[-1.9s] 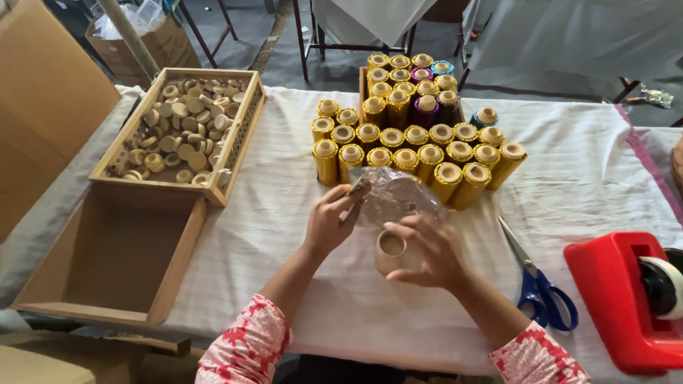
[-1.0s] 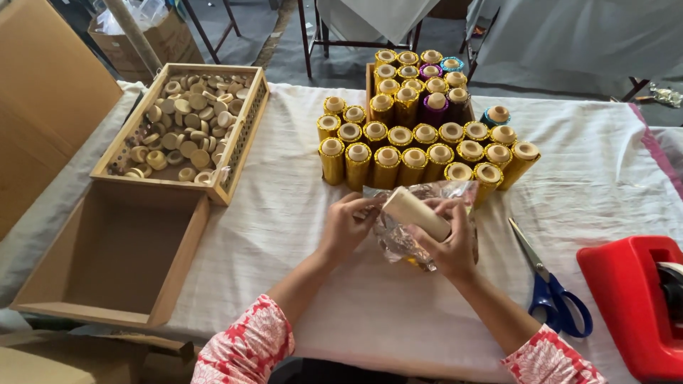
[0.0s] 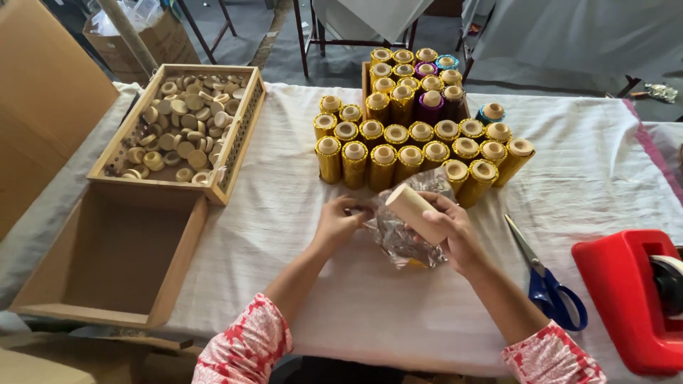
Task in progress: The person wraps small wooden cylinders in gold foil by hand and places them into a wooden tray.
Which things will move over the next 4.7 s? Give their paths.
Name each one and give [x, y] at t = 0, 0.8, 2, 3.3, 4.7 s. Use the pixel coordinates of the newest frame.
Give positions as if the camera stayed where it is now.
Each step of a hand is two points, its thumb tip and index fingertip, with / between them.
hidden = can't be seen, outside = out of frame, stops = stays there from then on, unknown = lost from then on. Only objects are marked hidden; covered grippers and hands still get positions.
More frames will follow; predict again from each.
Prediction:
wooden cylinder: [417, 214] [414, 210] [402, 235] [396, 231] [396, 231]
gold foil sheet with silver backing: [412, 226] [424, 239] [401, 210] [408, 216] [406, 215]
left hand: [370, 215]/[374, 206] [384, 244]/[399, 235] [367, 226]/[377, 210] [378, 235]/[378, 217] [378, 235]/[380, 216]
right hand: [427, 216]/[413, 198] [416, 218]/[420, 188] [402, 255]/[397, 220] [407, 264]/[407, 260] [392, 265]/[389, 260]

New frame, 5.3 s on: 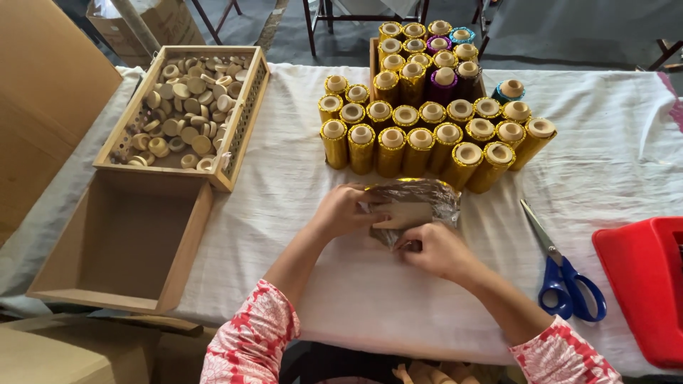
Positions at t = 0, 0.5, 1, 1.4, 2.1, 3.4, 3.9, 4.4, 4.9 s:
wooden cylinder: [402, 215] [402, 214] [402, 216] [401, 216] [402, 217] [402, 225] [400, 238] stops
left hand: [386, 219]/[386, 200] [387, 219]/[388, 198] [385, 221]/[387, 200] [384, 221]/[386, 200] [386, 220]/[385, 201] [384, 211]/[388, 195] [378, 198]/[379, 190] [379, 205]/[366, 198] [391, 240]/[384, 226]
right hand: [401, 257]/[395, 248] [390, 250]/[393, 237] [396, 254]/[395, 245] [392, 256]/[391, 246] [406, 266]/[400, 260] [407, 239]/[401, 213] [401, 256]/[400, 223] [405, 252]/[405, 224] [404, 252]/[405, 223]

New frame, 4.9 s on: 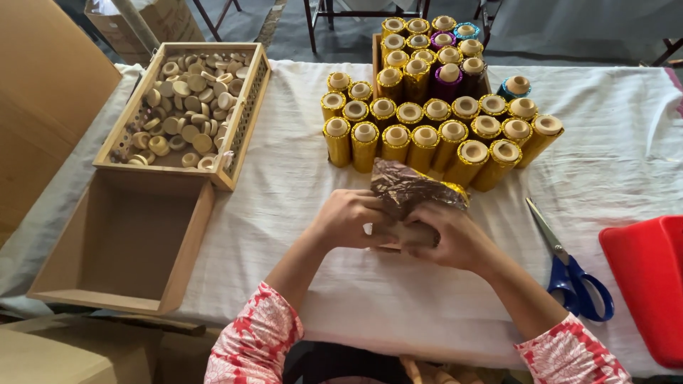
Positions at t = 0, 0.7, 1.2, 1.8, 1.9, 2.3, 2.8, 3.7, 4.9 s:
gold foil sheet with silver backing: [416, 198] [417, 194] [416, 193] [413, 205] [412, 202] [411, 202] [417, 206] [414, 209] [406, 215]
left hand: [394, 240]/[388, 225] [396, 238]/[385, 225] [390, 252]/[394, 218] [385, 245]/[384, 220] [387, 232]/[381, 211] [376, 208]/[362, 194] [370, 200]/[372, 201] [378, 220]/[381, 206] [378, 217]/[385, 203]
right hand: [407, 252]/[409, 223] [405, 257]/[405, 221] [405, 250]/[407, 219] [409, 244]/[407, 216] [409, 244]/[408, 217] [408, 244]/[408, 218] [407, 242]/[405, 214] [407, 229]/[407, 210] [412, 230]/[410, 197]

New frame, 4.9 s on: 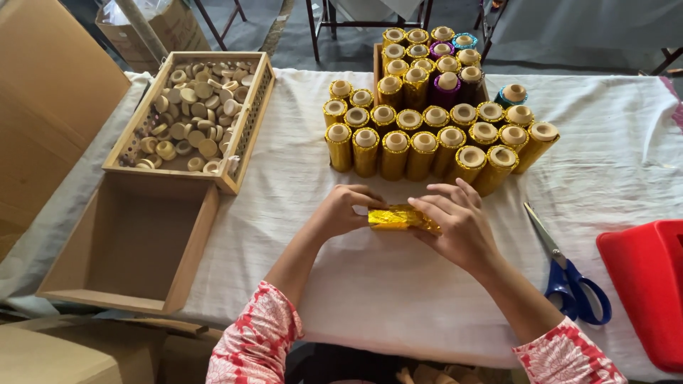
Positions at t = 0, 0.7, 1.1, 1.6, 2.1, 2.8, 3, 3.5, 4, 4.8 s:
gold foil sheet with silver backing: [407, 218] [403, 219] [405, 216] [404, 219] [405, 217] [405, 214] [405, 213] [419, 214] stops
right hand: [413, 232]/[411, 200] [421, 229]/[416, 211] [418, 229]/[417, 205] [416, 227]/[419, 206] [414, 222]/[419, 209] [420, 226]/[422, 210] [420, 221]/[425, 211] [464, 193]/[476, 197] [461, 204]/[461, 199] [473, 192]/[472, 188]

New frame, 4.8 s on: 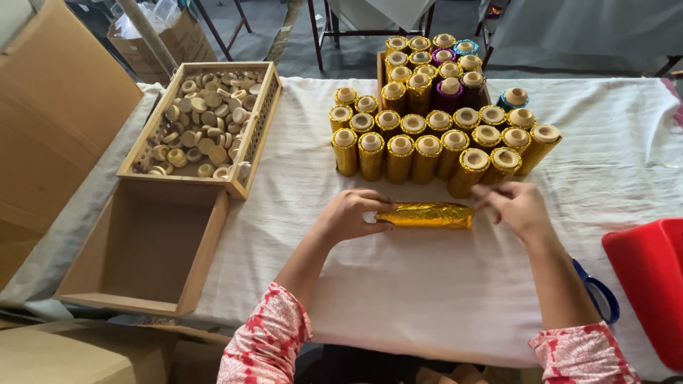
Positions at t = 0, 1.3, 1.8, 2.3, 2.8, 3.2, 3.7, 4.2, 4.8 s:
gold foil sheet with silver backing: [425, 215] [409, 215] [427, 211] [428, 210] [431, 216] [432, 216] [432, 217] [429, 217] [422, 213]
right hand: [476, 193]/[475, 189] [426, 231]/[420, 205] [468, 295]/[478, 289] outside outside outside outside outside outside

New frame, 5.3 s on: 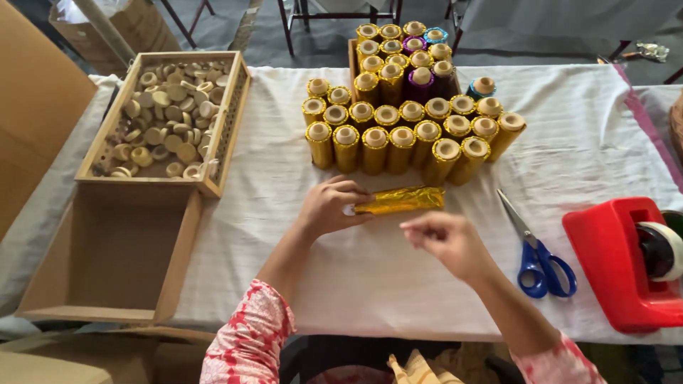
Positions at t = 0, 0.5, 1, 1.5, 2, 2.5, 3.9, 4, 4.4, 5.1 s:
gold foil sheet with silver backing: [399, 201] [384, 203] [381, 203] [383, 204] [383, 204] [391, 202] [404, 201] [404, 198] [376, 190] [384, 199]
left hand: [370, 215]/[372, 200] [366, 216]/[369, 200] [367, 216]/[368, 201] [368, 217]/[369, 201] [368, 217]/[370, 202] [369, 217]/[369, 202] [384, 220]/[381, 186] [381, 215]/[378, 187] [380, 210]/[369, 176] [377, 219]/[366, 175]
right hand: [410, 237]/[404, 226] [400, 192]/[388, 193] [403, 187]/[382, 200] [402, 187]/[383, 198] [403, 184]/[383, 196] [405, 179]/[389, 189] [443, 169]/[432, 196] [460, 170]/[442, 195] [459, 178]/[446, 198] [411, 198]/[407, 187]

